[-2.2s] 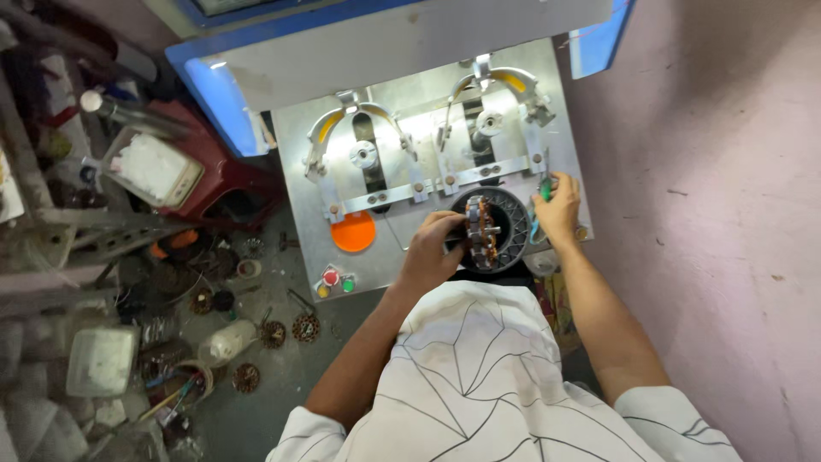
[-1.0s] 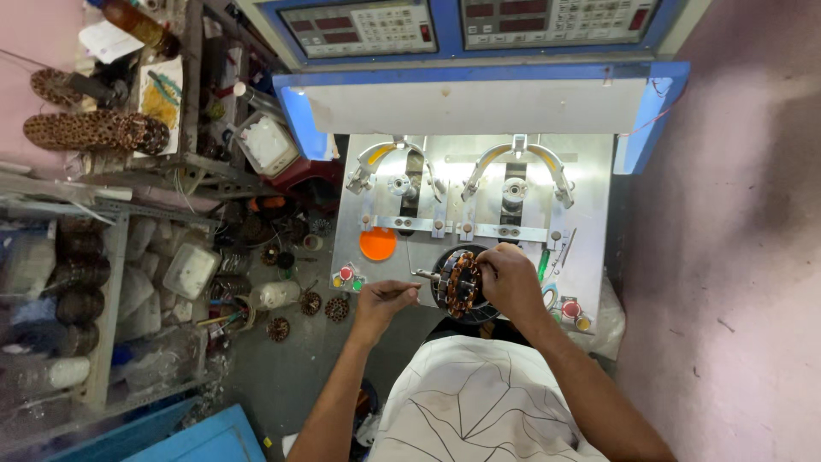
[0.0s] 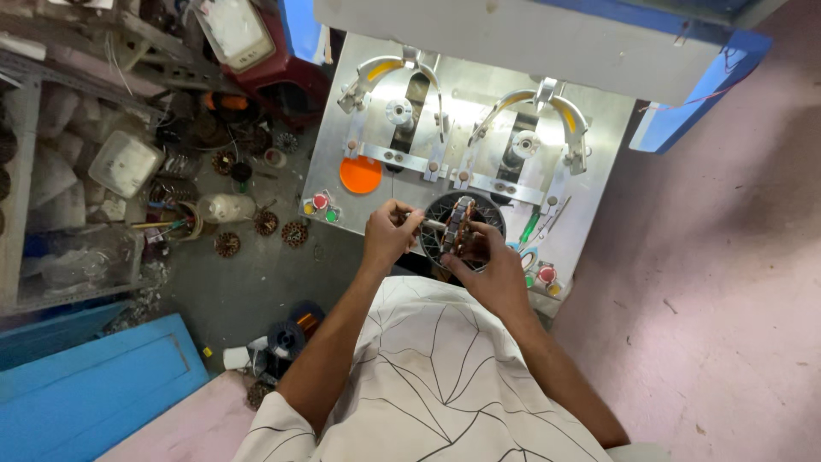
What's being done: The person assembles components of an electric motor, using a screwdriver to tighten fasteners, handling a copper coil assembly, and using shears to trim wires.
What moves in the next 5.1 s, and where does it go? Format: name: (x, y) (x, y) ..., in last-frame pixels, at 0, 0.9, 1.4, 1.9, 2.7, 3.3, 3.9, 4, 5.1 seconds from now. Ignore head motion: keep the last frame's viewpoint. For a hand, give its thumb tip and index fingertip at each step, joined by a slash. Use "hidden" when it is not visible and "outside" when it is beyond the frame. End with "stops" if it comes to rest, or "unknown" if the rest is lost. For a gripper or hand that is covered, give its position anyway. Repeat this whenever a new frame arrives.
copper-wound stator with shaft: (457, 230) (476, 223) (487, 218) (486, 230) (466, 225) (466, 219) (462, 223) (462, 223) (480, 238)
left hand: (421, 213)/(417, 215) (455, 234)/(460, 218) (443, 225)/(445, 220) (470, 227)/(474, 210) (451, 225)/(454, 222) (440, 213)/(438, 214) (436, 220)/(436, 220) (435, 222)/(436, 221) (450, 202)/(465, 184)
right hand: (443, 260)/(470, 225) (469, 266)/(499, 235) (478, 235)/(477, 229) (498, 265)/(504, 265) (476, 240)/(484, 226) (470, 229)/(476, 213) (465, 227)/(485, 213) (466, 227)/(487, 215) (463, 204)/(471, 202)

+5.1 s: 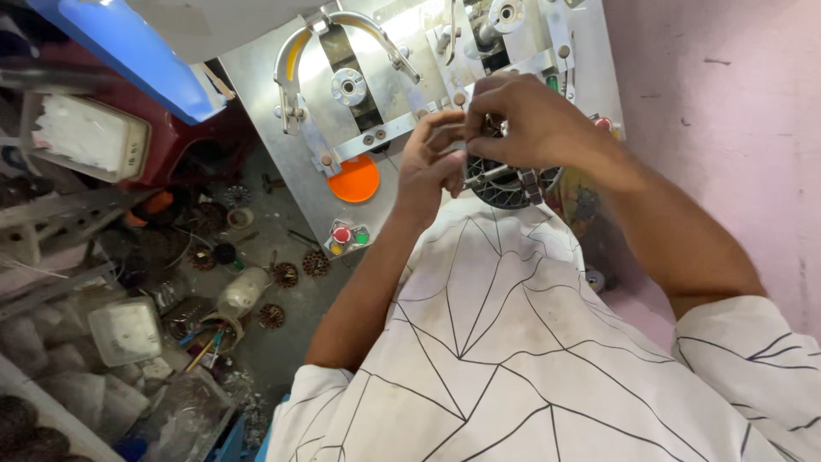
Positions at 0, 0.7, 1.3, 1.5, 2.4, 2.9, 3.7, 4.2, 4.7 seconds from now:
copper-wound stator with shaft: (523, 169) (523, 169) (523, 169) (517, 157) (504, 156) (492, 148) (487, 157) (501, 159) (494, 163)
left hand: (461, 155)/(460, 123) (497, 156)/(493, 156) (498, 160)/(496, 156) (496, 164)/(491, 160) (494, 166)/(487, 157) (475, 161)/(473, 160) (465, 186)/(452, 169) (465, 186)/(460, 175) (464, 187)/(460, 177)
right hand: (476, 147)/(481, 137) (509, 148)/(516, 141) (514, 153)/(522, 145) (535, 135)/(555, 121) (535, 154)/(533, 135) (513, 153)/(508, 140) (566, 122)/(579, 116) (531, 150)/(533, 132) (518, 156)/(525, 133)

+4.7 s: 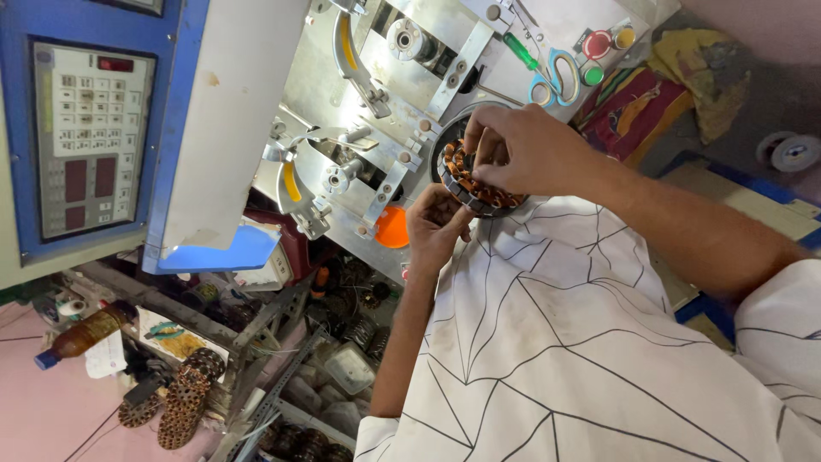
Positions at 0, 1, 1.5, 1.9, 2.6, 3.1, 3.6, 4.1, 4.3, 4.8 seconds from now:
copper-wound stator with shaft: (476, 178) (486, 175) (478, 177) (479, 174) (388, 191) (388, 191) (388, 191) hidden hidden hidden
left hand: (471, 205)/(462, 198) (478, 205)/(462, 205) (473, 205)/(455, 208) (469, 205)/(449, 204) (345, 307)/(345, 296) (368, 261)/(356, 256) (402, 308)/(402, 307) (455, 356)/(459, 354) (446, 348)/(447, 346) (310, 345)/(316, 342)
right hand: (480, 173)/(476, 146) (495, 147)/(499, 102) (507, 190)/(498, 181) (510, 176)/(504, 160) (532, 94)/(522, 89) outside outside outside outside outside/(280, 442)

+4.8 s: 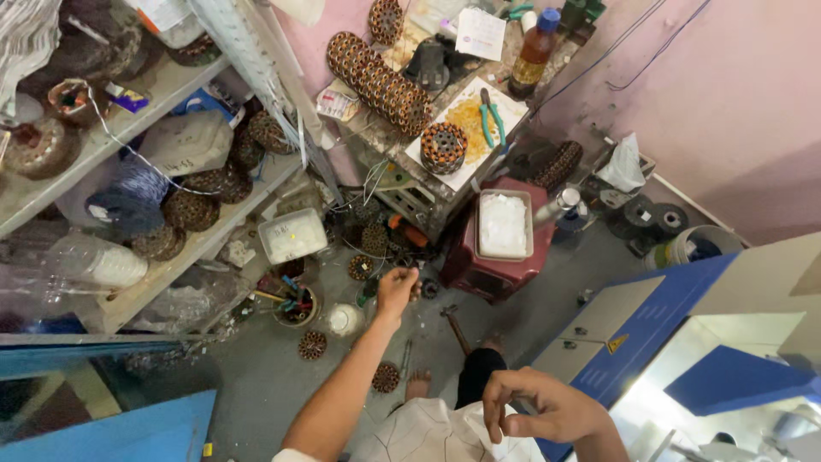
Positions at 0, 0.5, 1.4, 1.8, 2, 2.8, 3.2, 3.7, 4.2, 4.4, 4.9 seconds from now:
thin white insulation sleeve: hidden hidden hidden hidden hidden (482, 43) (471, 36) (456, 28) (464, 37) stops
left hand: (414, 270)/(415, 278) (389, 227)/(407, 242) (406, 230)/(419, 244) (405, 230)/(418, 243) (406, 233)/(417, 246) (403, 236)/(414, 250) (401, 239)/(416, 249) (398, 242)/(412, 253) (395, 237)/(408, 250) (394, 237)/(406, 251) (395, 229)/(407, 242)
right hand: (512, 422)/(497, 420) (496, 160)/(497, 163) (491, 54)/(488, 52) (491, 52)/(490, 52) (491, 51)/(491, 51) (484, 47)/(480, 44) (471, 48)/(468, 45) (457, 31)/(459, 31) (459, 34)/(459, 35) (476, 52)/(474, 49) (472, 36)/(472, 36)

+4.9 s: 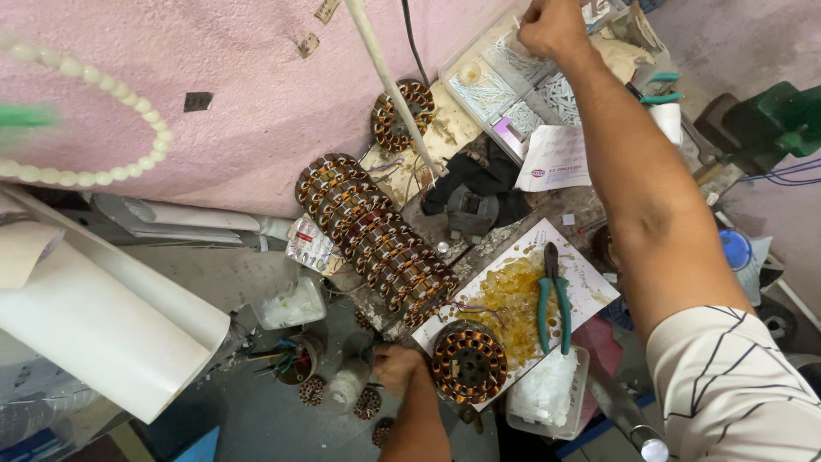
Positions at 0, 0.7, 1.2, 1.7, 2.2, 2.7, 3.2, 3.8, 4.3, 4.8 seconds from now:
thin white insulation sleeve: (517, 22) hidden hidden hidden hidden hidden outside outside outside outside
left hand: (373, 347)/(390, 358) (363, 350)/(380, 360) (339, 348)/(354, 358) (298, 356)/(311, 367) (378, 315)/(371, 328) outside outside outside outside outside
right hand: (522, 29)/(521, 29) (488, 49)/(474, 47) (443, 90)/(443, 72) (474, 139)/(477, 129) outside outside outside outside outside outside

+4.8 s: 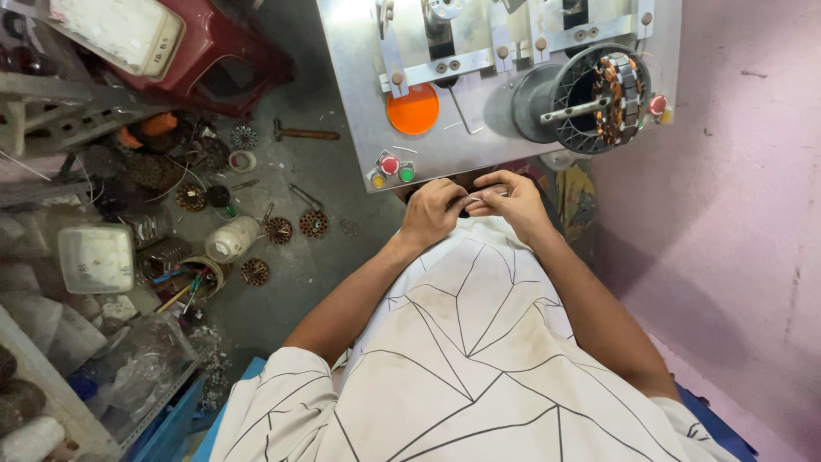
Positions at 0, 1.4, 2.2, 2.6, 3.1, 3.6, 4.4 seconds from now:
blue-handled scissors: hidden (596, 110) (596, 110) (596, 110) (596, 110) (558, 110) (624, 85)
thin white insulation sleeve: (475, 195) (540, 181) (549, 183) (543, 181) (541, 192) (528, 182) (494, 175)
left hand: (464, 200)/(461, 196) (535, 189)/(539, 178) (537, 187)/(540, 181) (538, 185)/(536, 179) (539, 200)/(529, 193) (520, 190)/(514, 188) (491, 185)/(487, 178)
right hand: (485, 194)/(479, 184) (546, 189)/(542, 146) (550, 191)/(546, 166) (557, 184)/(558, 172) (554, 189)/(555, 179) (565, 106)/(577, 100) (593, 98)/(613, 108)

